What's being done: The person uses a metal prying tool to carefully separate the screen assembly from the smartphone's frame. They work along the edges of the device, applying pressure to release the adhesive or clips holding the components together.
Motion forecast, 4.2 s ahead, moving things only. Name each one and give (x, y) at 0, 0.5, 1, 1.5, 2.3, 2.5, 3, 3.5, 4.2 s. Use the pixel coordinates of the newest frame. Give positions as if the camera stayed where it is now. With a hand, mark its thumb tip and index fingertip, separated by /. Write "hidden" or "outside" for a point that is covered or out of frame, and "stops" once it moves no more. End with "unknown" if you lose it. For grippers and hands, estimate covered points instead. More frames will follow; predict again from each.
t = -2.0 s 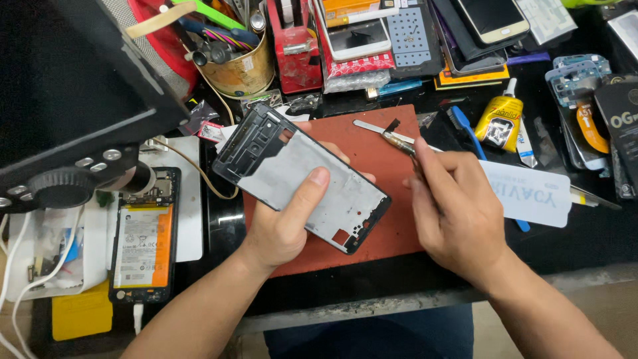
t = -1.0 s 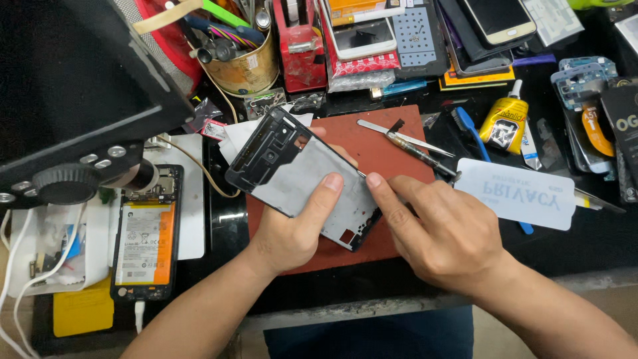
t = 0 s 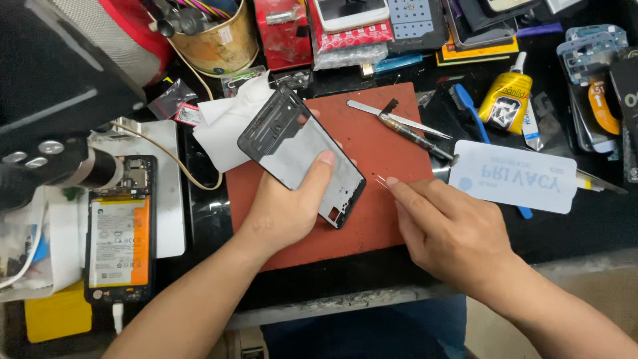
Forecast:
thin metal prying tool: (382, 182) (369, 181) (378, 179) (377, 181) (376, 183) (373, 183) (366, 178) (360, 173) (350, 165)
right hand: (404, 197)/(393, 181) (392, 199)/(377, 182) (395, 199)/(383, 177) (435, 232)/(409, 188) (399, 207)/(385, 183) (397, 208)/(384, 185) (388, 204)/(374, 182) (384, 199)/(369, 178) (384, 192)/(360, 170)

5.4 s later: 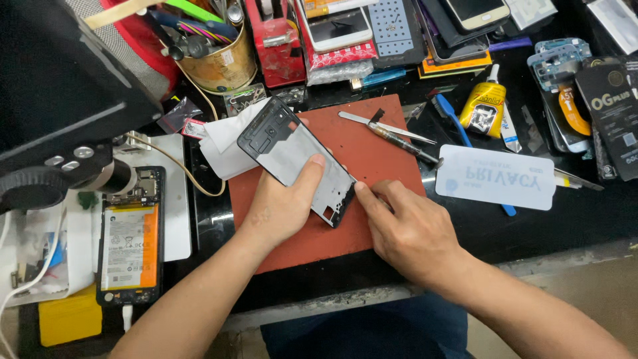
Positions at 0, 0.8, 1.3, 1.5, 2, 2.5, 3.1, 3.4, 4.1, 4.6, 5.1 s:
thin metal prying tool: (353, 179) (344, 172) (343, 169) (344, 172) (344, 172) (349, 179) (342, 170) (350, 177) (346, 172) (350, 178) (345, 169)
right hand: (377, 202)/(359, 189) (375, 195)/(353, 183) (373, 193)/(351, 181) (369, 196)/(348, 184) (372, 192)/(349, 181) (373, 196)/(353, 185) (370, 195)/(349, 183) (377, 196)/(357, 183) (376, 193)/(352, 183) (377, 192)/(354, 184) (371, 189)/(350, 182)

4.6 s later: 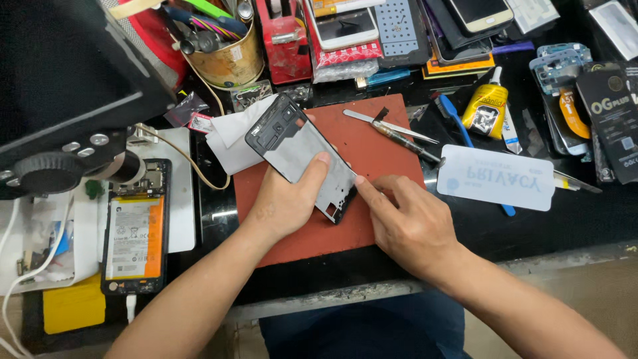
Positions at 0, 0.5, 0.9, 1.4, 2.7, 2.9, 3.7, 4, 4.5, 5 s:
black and silver phone frame: (300, 158) (302, 159) (300, 160) (302, 160) (303, 160) (303, 160) (311, 173) (297, 171) (287, 171) (288, 171)
thin metal prying tool: (354, 175) (349, 166) (347, 164) (345, 163) (351, 165) (345, 160) (375, 165) (386, 145) (404, 107) (384, 124)
left hand: (322, 150)/(315, 125) (322, 149)/(319, 126) (326, 151)/(315, 126) (324, 151)/(314, 123) (326, 152)/(317, 125) (324, 154)/(317, 128) (343, 180)/(345, 139) (318, 167)/(321, 134) (302, 163)/(304, 125) (299, 163)/(299, 120)
right hand: (380, 189)/(358, 180) (374, 186)/(354, 178) (375, 185)/(354, 176) (380, 182)/(353, 174) (377, 179)/(358, 169) (372, 177)/(352, 168) (364, 179)/(368, 179) (375, 154)/(379, 140) (409, 120)/(390, 108) (405, 132)/(387, 130)

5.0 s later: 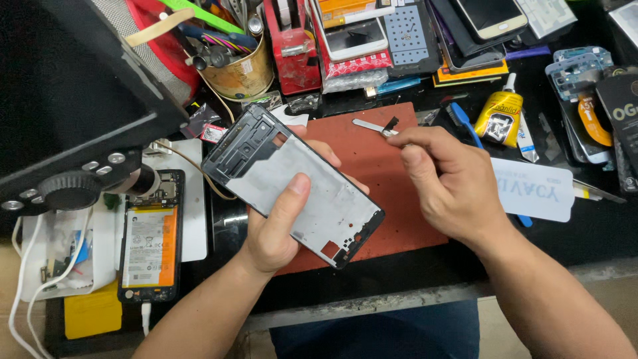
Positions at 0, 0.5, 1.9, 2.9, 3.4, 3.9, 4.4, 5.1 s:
black and silver phone frame: (293, 186) (290, 186) (319, 176) (319, 181) stops
thin metal prying tool: (391, 137) hidden (364, 170) (355, 170) (349, 169) (348, 169) (342, 162) (355, 174)
left hand: (304, 180)/(305, 136) (300, 179)/(301, 134) (326, 164)/(324, 133) (327, 169)/(317, 134) stops
right hand: (412, 146)/(394, 143) (401, 170)/(384, 174) (385, 193)/(368, 169) (379, 190)/(359, 174) (375, 189)/(354, 173) (373, 190)/(352, 173) (375, 185)/(351, 169) (379, 196)/(360, 179)

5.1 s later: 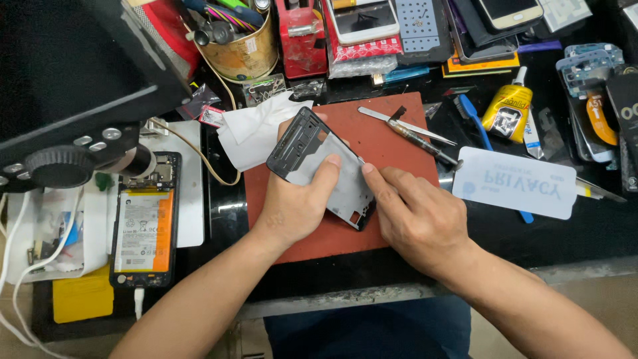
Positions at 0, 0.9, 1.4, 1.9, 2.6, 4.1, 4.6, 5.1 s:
thin metal prying tool: (361, 161) (350, 152) (349, 151) (363, 161) (356, 154) (350, 148) (358, 159) (360, 161)

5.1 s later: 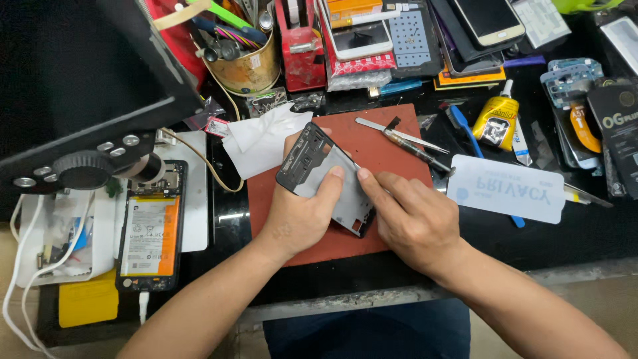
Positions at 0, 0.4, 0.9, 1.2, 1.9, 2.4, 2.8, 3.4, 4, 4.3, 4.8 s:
thin metal prying tool: (357, 167) (368, 156) (395, 144) (410, 138) (378, 154) (356, 160) (352, 158) (348, 155) (358, 163) (351, 158) (353, 164)
right hand: (384, 185)/(360, 173) (388, 171)/(372, 160) (388, 176)/(385, 158) (427, 147)/(410, 146) (391, 172)/(391, 141) (379, 178)/(365, 163) (379, 182)/(360, 166) (379, 184)/(358, 164) (382, 182)/(363, 168) (381, 181)/(357, 165) (382, 191)/(356, 169)

